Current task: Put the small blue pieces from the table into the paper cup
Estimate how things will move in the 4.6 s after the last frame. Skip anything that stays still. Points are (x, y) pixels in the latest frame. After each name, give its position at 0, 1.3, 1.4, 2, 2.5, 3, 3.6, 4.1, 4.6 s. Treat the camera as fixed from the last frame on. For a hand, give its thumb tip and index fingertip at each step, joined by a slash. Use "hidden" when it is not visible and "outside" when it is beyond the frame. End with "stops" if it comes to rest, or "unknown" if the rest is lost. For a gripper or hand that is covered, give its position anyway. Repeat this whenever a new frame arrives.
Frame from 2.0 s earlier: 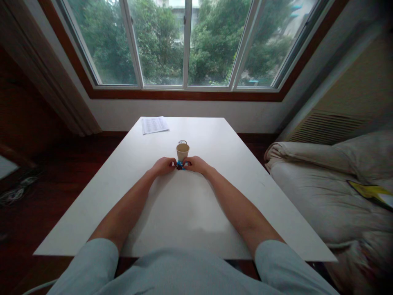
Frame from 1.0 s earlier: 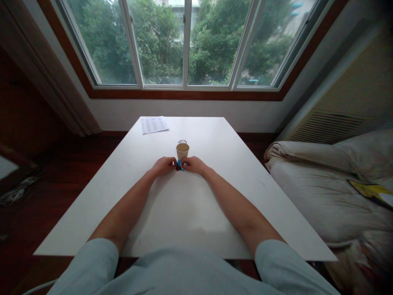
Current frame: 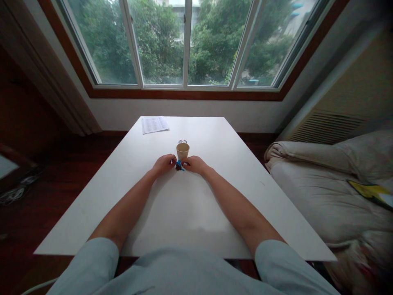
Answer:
right hand: (184, 166)/(182, 165) (184, 155)/(183, 156) (185, 154)/(183, 154) (189, 148)/(188, 147) (189, 151)/(186, 152) (187, 166)/(185, 166) (191, 166)/(189, 166) (186, 150)/(186, 148) (191, 146)/(190, 145)

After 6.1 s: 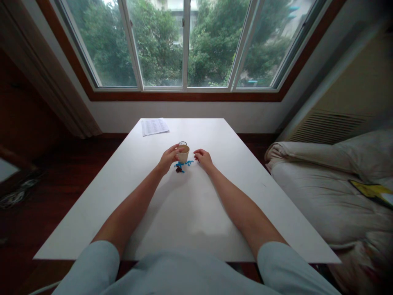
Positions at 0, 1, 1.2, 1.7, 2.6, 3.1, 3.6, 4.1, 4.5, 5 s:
left hand: (181, 150)/(180, 145) (176, 168)/(178, 166) (175, 168)/(178, 166) (178, 171)/(178, 170) (177, 169)/(178, 170) (175, 168)/(177, 169) (175, 168)/(177, 169) (174, 169)/(178, 169) (175, 159)/(179, 161) (176, 153)/(179, 152)
right hand: (196, 155)/(194, 154) (187, 169)/(182, 169) (186, 169)/(182, 169) (185, 173)/(183, 171) (196, 154)/(196, 153) (200, 151)/(197, 149) (196, 149)/(192, 145) (194, 158)/(192, 154) (191, 162)/(189, 159) (192, 159)/(190, 159)

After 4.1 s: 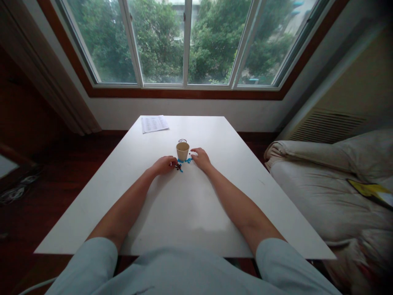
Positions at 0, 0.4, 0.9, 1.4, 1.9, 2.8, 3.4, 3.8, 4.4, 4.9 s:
left hand: (173, 166)/(177, 166) (174, 156)/(178, 158) (175, 150)/(178, 149) (176, 150)/(178, 143) (172, 152)/(175, 149) (175, 167)/(180, 165) (178, 169)/(182, 169) (179, 168)/(181, 168) (174, 166)/(177, 167) (174, 167)/(175, 166)
right hand: (193, 155)/(191, 151) (190, 159)/(188, 156) (191, 157)/(189, 156) (195, 156)/(191, 155) (196, 156)/(194, 156) (192, 146)/(191, 145) (196, 147)/(193, 146) (187, 155)/(186, 155) (183, 163)/(182, 163) (180, 167)/(179, 164)

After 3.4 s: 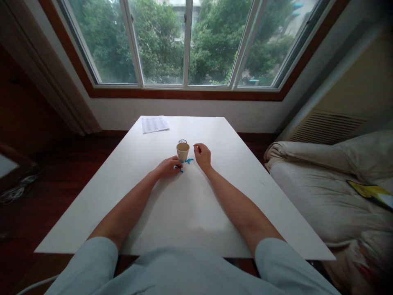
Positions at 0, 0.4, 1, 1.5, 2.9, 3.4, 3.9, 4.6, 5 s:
left hand: (179, 170)/(182, 169) (180, 169)/(182, 168) (175, 167)/(177, 168) (175, 167)/(176, 167) (173, 160)/(175, 158) stops
right hand: (197, 147)/(194, 147) (188, 155)/(187, 155) (183, 164)/(182, 163) (181, 167)/(179, 164) (181, 161)/(181, 161) (187, 154)/(183, 149) (188, 153)/(185, 146) (188, 153)/(188, 146) (186, 156)/(185, 149)

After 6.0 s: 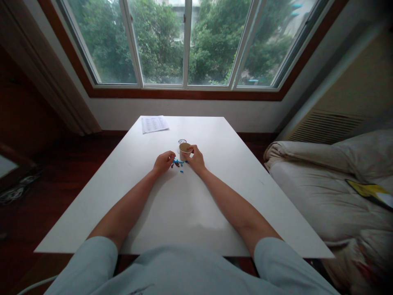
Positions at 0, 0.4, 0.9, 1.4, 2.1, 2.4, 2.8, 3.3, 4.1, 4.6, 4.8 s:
left hand: (173, 158)/(175, 157) (173, 158)/(176, 158) (175, 159)/(178, 158) (176, 151)/(177, 149) (177, 148)/(179, 146) (173, 149)/(175, 148) (168, 159)/(168, 160) (166, 162)/(167, 163) (168, 162)/(169, 163) (171, 162)/(172, 164) (172, 165)/(176, 165)
right hand: (185, 154)/(188, 149) (184, 154)/(188, 142) (184, 153)/(189, 141) (184, 155)/(190, 142) (184, 155)/(191, 141) (188, 151)/(191, 143) (173, 170)/(175, 169) (170, 179)/(172, 178) (176, 170)/(175, 169) (181, 154)/(180, 154) (188, 148)/(186, 148)

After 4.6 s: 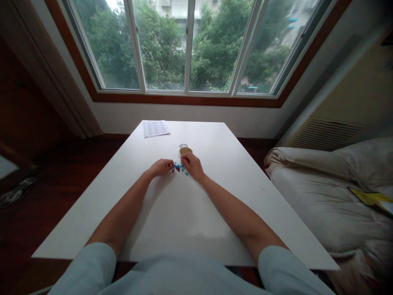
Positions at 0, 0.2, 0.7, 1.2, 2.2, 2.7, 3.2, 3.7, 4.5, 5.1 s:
left hand: (173, 167)/(174, 169) (174, 170)/(178, 170) (177, 172)/(180, 172) (177, 172)/(179, 171) (177, 168)/(179, 169) (178, 166)/(179, 167) (177, 159)/(177, 159) (174, 155)/(174, 155) (178, 148)/(182, 148) (175, 156)/(177, 156)
right hand: (183, 159)/(182, 159) (190, 154)/(189, 153) (192, 151)/(191, 150) (191, 152)/(189, 151) (188, 156)/(192, 146) (184, 160)/(191, 147) (184, 160)/(191, 146) (183, 161)/(191, 146) (188, 156)/(194, 144) (193, 154)/(194, 146)

